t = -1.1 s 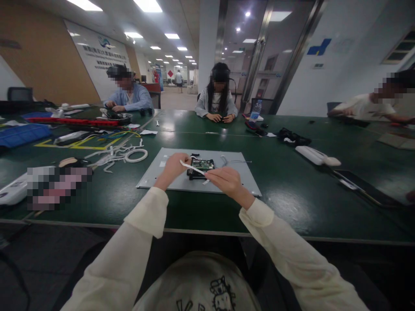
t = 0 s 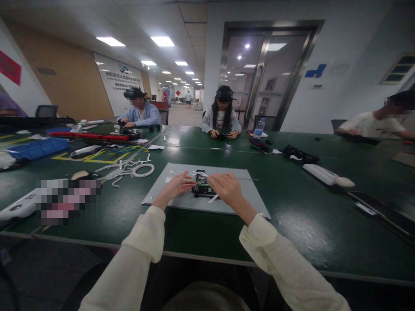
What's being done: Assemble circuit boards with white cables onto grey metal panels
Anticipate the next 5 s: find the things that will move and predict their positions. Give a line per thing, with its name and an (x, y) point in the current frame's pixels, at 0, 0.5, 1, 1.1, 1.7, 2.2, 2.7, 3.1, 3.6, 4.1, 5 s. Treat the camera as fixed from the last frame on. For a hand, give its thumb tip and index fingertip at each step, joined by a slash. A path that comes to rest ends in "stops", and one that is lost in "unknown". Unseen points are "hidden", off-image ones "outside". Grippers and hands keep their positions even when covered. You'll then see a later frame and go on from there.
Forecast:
grey metal panel: (206, 189) (206, 189) (206, 189) (206, 189) (206, 189) (206, 189) (206, 189) (206, 189) (206, 189) (206, 189) (264, 184)
green circuit board in black frame: (204, 186) (204, 186) (204, 186) (204, 186) (204, 186) (204, 186) (204, 186) (204, 186) (204, 186) (204, 186) (252, 175)
white ribbon cable: (200, 175) (198, 182) (197, 189) (197, 189) (196, 190) (197, 190) (197, 191) (197, 191) (197, 194) (199, 196) (238, 175)
left hand: (190, 172)/(192, 178) (191, 178)/(191, 178) (195, 180)/(196, 179) (195, 181)/(196, 179) (196, 181)/(199, 181) (195, 181)/(199, 180) (193, 183)/(197, 179) (191, 184)/(195, 184) (188, 187)/(196, 188) (187, 184)/(193, 182) (186, 180)/(191, 175)
right hand: (212, 183)/(208, 180) (208, 193)/(204, 192) (205, 198)/(204, 200) (204, 198)/(205, 201) (203, 202)/(202, 204) (200, 204)/(199, 203) (200, 210)/(199, 204) (203, 210)/(200, 207) (204, 210)/(201, 209) (201, 211)/(195, 191) (235, 177)/(240, 171)

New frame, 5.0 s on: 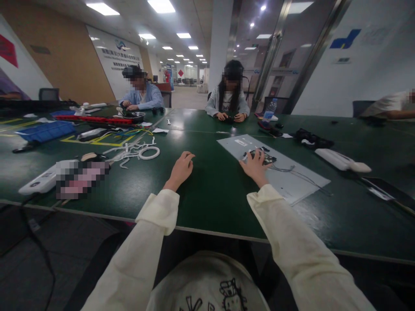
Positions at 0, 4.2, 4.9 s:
green circuit board in black frame: (261, 158) hidden (205, 165)
white ribbon cable: (244, 158) hidden (197, 177)
left hand: (192, 162)/(197, 157) (192, 166)/(196, 166) (188, 153)/(187, 151)

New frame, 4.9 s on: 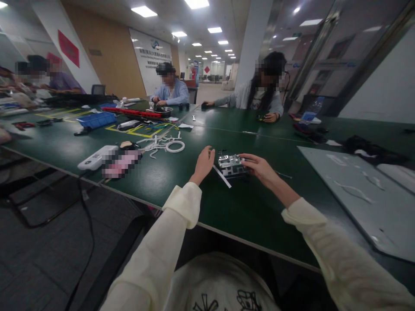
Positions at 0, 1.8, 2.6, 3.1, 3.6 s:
green circuit board in black frame: (231, 165) (215, 166) (211, 161) (216, 165) (211, 159)
white ribbon cable: (222, 176) (208, 178) stops
white ribbon cable: (353, 191) hidden (194, 165) (231, 158) (195, 168)
left hand: (214, 151)/(213, 148) (208, 154)/(204, 152) stops

